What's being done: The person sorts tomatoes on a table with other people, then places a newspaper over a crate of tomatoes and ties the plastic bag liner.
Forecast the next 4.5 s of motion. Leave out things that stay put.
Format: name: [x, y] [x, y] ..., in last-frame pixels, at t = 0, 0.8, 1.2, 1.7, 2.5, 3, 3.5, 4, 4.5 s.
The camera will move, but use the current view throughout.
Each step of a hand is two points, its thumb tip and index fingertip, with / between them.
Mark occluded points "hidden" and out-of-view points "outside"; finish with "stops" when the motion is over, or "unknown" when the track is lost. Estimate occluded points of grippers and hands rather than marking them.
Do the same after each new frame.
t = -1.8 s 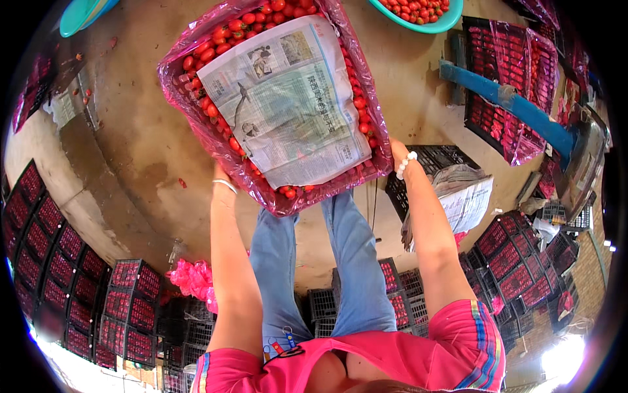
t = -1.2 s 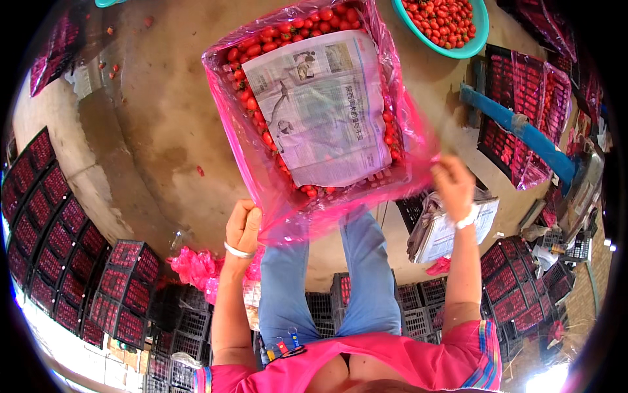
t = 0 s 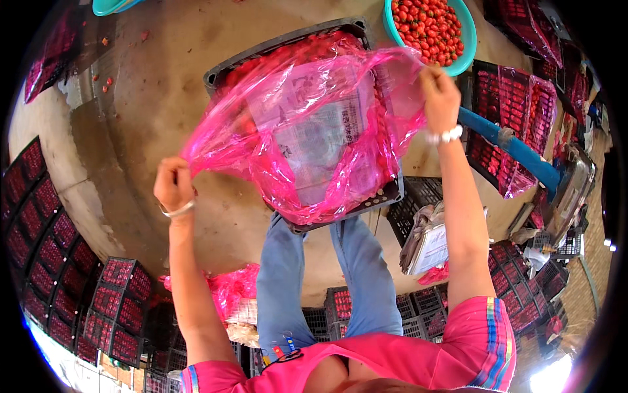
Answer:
pink plastic bag liner: [309, 133] [312, 126] [307, 125] [313, 124] [328, 115] [319, 113] [320, 118] [332, 124] [323, 122]
left hand: [196, 167]/[195, 164] [331, 169]/[335, 162] [347, 163]/[345, 139] [323, 133]/[330, 135] [368, 197]/[373, 152] [332, 140]/[330, 126] [346, 152]/[346, 142] [305, 145]/[304, 135] [330, 169]/[332, 132]
right hand: [420, 84]/[418, 77] [338, 171]/[338, 155] [343, 150]/[340, 144] [346, 184]/[372, 149] [337, 152]/[331, 139] [333, 167]/[335, 153] [313, 166]/[309, 142] [312, 149]/[326, 119] [330, 152]/[337, 138]

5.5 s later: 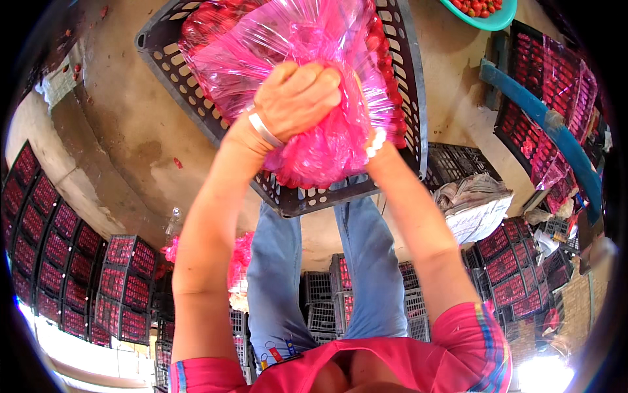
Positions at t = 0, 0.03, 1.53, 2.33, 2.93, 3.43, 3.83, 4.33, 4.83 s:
left hand: [321, 98]/[332, 86] [321, 93]/[333, 82] [347, 92]/[352, 79] [344, 97]/[347, 88] [345, 94]/[344, 81] [325, 93]/[321, 88] [327, 110]/[325, 89] [313, 98]/[314, 87] [316, 97]/[311, 91]
right hand: [314, 104]/[314, 66] [311, 102]/[315, 66] [350, 114]/[348, 118] [354, 105]/[359, 108] [362, 101]/[361, 94] [337, 84]/[331, 73] [338, 97]/[339, 94] [335, 107]/[330, 95] [335, 101]/[332, 86]

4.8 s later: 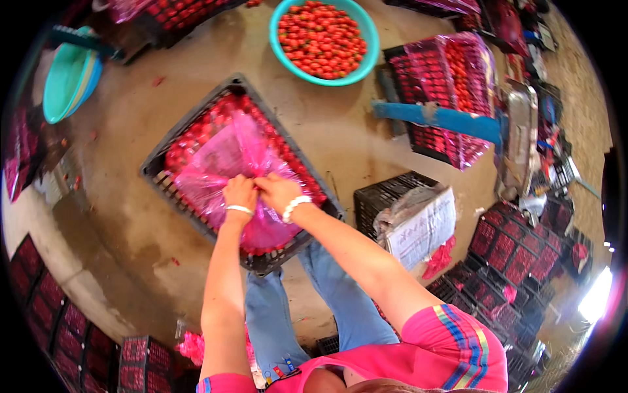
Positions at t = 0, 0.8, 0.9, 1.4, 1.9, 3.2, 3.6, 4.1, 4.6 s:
pink plastic bag liner: [240, 172] [234, 184] [248, 176] [228, 194] [218, 193] stops
black plastic crate of tomatoes: [242, 172] [237, 179] [247, 172] [232, 186] [224, 182] stops
left hand: [254, 189]/[251, 186] [255, 262]/[247, 259] [259, 257]/[252, 254] [220, 263]/[211, 263] [217, 297]/[215, 295] [368, 312]/[362, 303] [435, 315]/[432, 309] [491, 264]/[488, 259] [502, 233]/[498, 229]
right hand: [263, 188]/[260, 180] [322, 183]/[331, 176] [333, 190]/[339, 189] [306, 215]/[311, 221] [323, 251]/[325, 246] [374, 349]/[371, 347] [414, 339]/[412, 338] [468, 291]/[463, 290] [509, 233]/[506, 233]

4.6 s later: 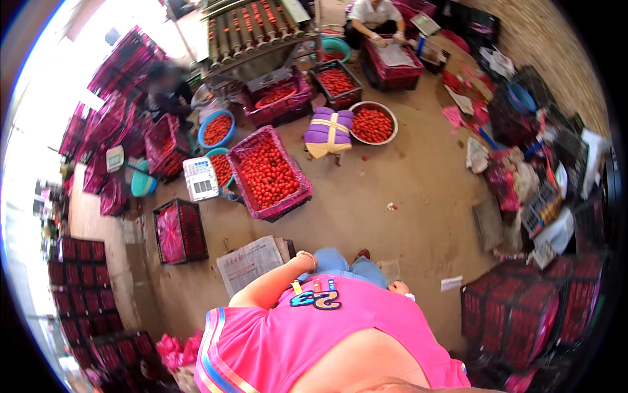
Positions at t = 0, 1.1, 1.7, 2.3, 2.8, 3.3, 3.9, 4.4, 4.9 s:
pink basin of tomatoes: hidden [271, 98] [271, 98] [271, 98] [272, 100] [273, 98] [288, 100] stops
left hand: [309, 270]/[308, 268] [302, 161]/[301, 168] [290, 130]/[295, 130] [277, 133]/[278, 137] [257, 108]/[249, 111] [258, 98]/[255, 104] [276, 115]/[272, 116] stops
right hand: [388, 285]/[390, 286] [367, 121]/[370, 125] [344, 93]/[350, 94] [308, 86]/[309, 87] [290, 91]/[294, 92] [293, 88]/[296, 89] [315, 87]/[318, 91] [330, 107]/[328, 112] [328, 119]/[332, 121]

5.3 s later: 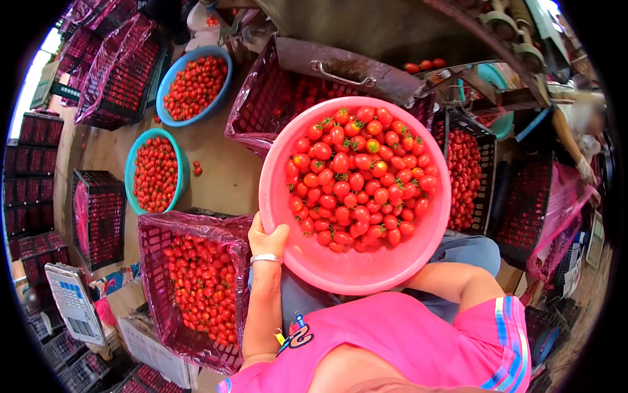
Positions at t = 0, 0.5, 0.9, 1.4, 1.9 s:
pink basin of tomatoes: [354, 195] [362, 206] [360, 219] [357, 197] [356, 200]
left hand: [284, 222]/[276, 205] [305, 223]/[293, 212] [307, 224]/[293, 217] [287, 222]/[276, 215] [286, 224]/[275, 214]
right hand: [379, 269]/[384, 260] [386, 219]/[382, 203] [352, 209]/[344, 193] [468, 261]/[477, 242] [469, 194]/[470, 181]

